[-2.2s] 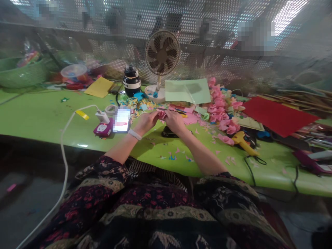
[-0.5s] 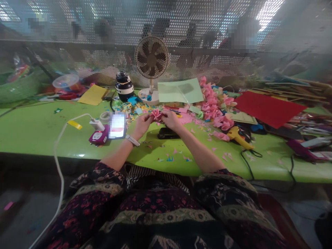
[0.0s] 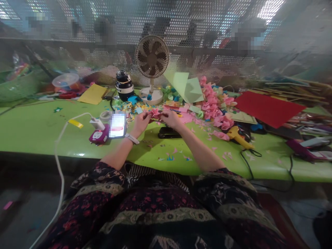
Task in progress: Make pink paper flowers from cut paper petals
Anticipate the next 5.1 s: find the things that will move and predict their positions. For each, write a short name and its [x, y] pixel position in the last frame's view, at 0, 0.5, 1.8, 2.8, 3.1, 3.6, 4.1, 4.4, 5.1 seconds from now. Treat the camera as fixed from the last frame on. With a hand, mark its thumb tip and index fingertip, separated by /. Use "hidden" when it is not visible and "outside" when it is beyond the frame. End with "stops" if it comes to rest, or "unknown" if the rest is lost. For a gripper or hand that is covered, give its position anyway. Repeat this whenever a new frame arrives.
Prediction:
pink paper flower: [156, 113] [167, 110] hidden hidden hidden hidden hidden hidden hidden
small pink paper piece: hidden hidden hidden hidden [178, 102] [158, 115] [156, 113] [154, 112] [149, 109]
black scissors: [160, 121] [160, 121] [160, 121] [160, 121] [160, 121] [160, 121] [166, 123] [166, 124] [164, 116]
left hand: [153, 113]/[152, 118] [153, 115]/[152, 119] [153, 122]/[153, 121] [153, 122]/[155, 122] [156, 120]/[156, 118] [157, 116]/[156, 118] [157, 116]/[155, 117] [156, 116]/[154, 116] [153, 113]/[148, 114]
right hand: [160, 116]/[157, 118] [168, 112]/[164, 112] [195, 122]/[191, 123] [183, 109]/[184, 111] [176, 105]/[177, 105] [165, 118]/[165, 117] [173, 126]/[170, 122] [173, 126]/[169, 123] [167, 122]/[170, 120]

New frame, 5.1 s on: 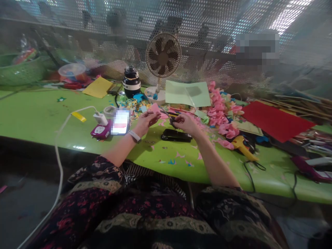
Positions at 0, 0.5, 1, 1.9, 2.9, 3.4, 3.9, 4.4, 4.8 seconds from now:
small pink paper piece: [155, 109] [156, 111] [154, 108] [156, 111] [158, 112] [160, 115] [160, 116] [157, 119] [157, 123]
black scissors: [171, 118] [169, 120] [171, 120] [171, 121] [172, 121] [172, 122] [171, 122] [177, 121] [171, 123]
left hand: [158, 113]/[153, 114] [162, 116]/[159, 116] [160, 111]/[156, 114] [162, 114]/[160, 115] [161, 112]/[157, 115] [160, 111]/[155, 116] [161, 112]/[156, 117] [159, 117]/[155, 120] [155, 122]/[155, 126]
right hand: [172, 124]/[175, 122] [169, 125]/[171, 122] [171, 125]/[175, 125] [170, 126]/[173, 126] [170, 126]/[174, 127] [168, 127]/[172, 128] [168, 127]/[173, 129] [172, 123]/[175, 125] [173, 126]/[172, 125]

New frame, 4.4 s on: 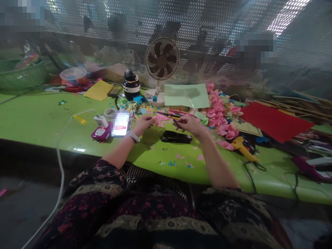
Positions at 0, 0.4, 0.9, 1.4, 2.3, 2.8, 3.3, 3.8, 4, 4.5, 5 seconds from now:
small pink paper piece: [157, 121] [157, 124] hidden hidden [152, 119] [154, 118] [167, 120] [166, 121] [165, 122] [168, 121] [166, 120]
black scissors: [176, 122] [172, 125] [168, 128] stops
blue pen: hidden hidden hidden hidden [181, 122] [183, 120] [176, 118] [177, 119] [178, 119] [180, 118] [172, 120]
left hand: [159, 119]/[155, 122] [155, 124]/[155, 127] [151, 126]/[149, 122] [151, 124]/[149, 119] [153, 122]/[152, 114] [155, 121]/[155, 116] [166, 121]/[167, 121] [164, 121]/[164, 122] [165, 124]/[164, 125] [166, 124]/[166, 124] [163, 119]/[163, 120]
right hand: [171, 125]/[175, 127] [173, 128]/[172, 127] [168, 127]/[168, 126] [182, 117]/[179, 115] [177, 127]/[177, 125] [177, 124]/[178, 125] [167, 119]/[166, 119] [169, 118]/[169, 117] [167, 118]/[167, 115] [170, 114]/[170, 119] [169, 115]/[170, 123]

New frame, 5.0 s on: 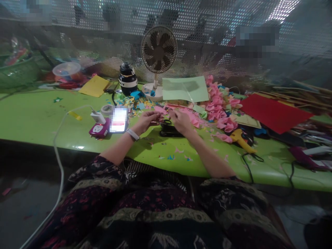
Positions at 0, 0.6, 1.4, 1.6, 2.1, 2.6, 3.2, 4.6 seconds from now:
right hand: [167, 109]/[168, 117] [164, 113]/[166, 121] [165, 114]/[168, 124] [165, 114]/[167, 125] [163, 114]/[164, 120] [161, 117]/[161, 118] [162, 117]/[162, 117] [161, 119]/[158, 116]

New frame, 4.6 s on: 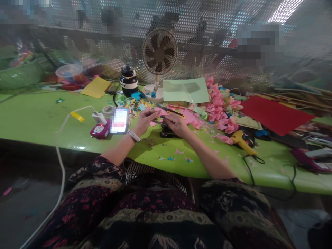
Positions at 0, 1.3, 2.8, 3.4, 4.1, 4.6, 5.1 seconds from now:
blue pen: [166, 118] [166, 118] [172, 118] [173, 117] [175, 114] [171, 117] [172, 118]
left hand: [162, 112]/[158, 115] [161, 113]/[158, 116] [161, 116]/[161, 119] [160, 113]/[163, 114] [166, 118]/[165, 118] [163, 115]/[162, 114] [164, 116]/[163, 115]
right hand: [162, 120]/[158, 117] [162, 120]/[159, 118] [165, 121]/[165, 123] [164, 117]/[167, 119] [168, 111]/[171, 115] [165, 114]/[167, 123] [165, 115]/[167, 124]

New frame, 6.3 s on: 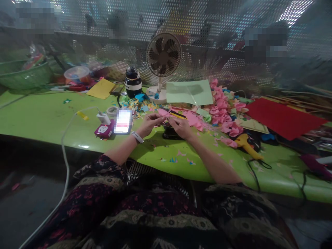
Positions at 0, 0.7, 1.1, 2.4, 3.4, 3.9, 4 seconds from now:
left hand: [166, 118]/[162, 121] [166, 118]/[164, 119] [163, 112]/[158, 116] stops
right hand: [167, 119]/[169, 128] [167, 119]/[168, 128] [165, 121]/[164, 117] [165, 121]/[164, 116] [168, 119]/[165, 119] stops

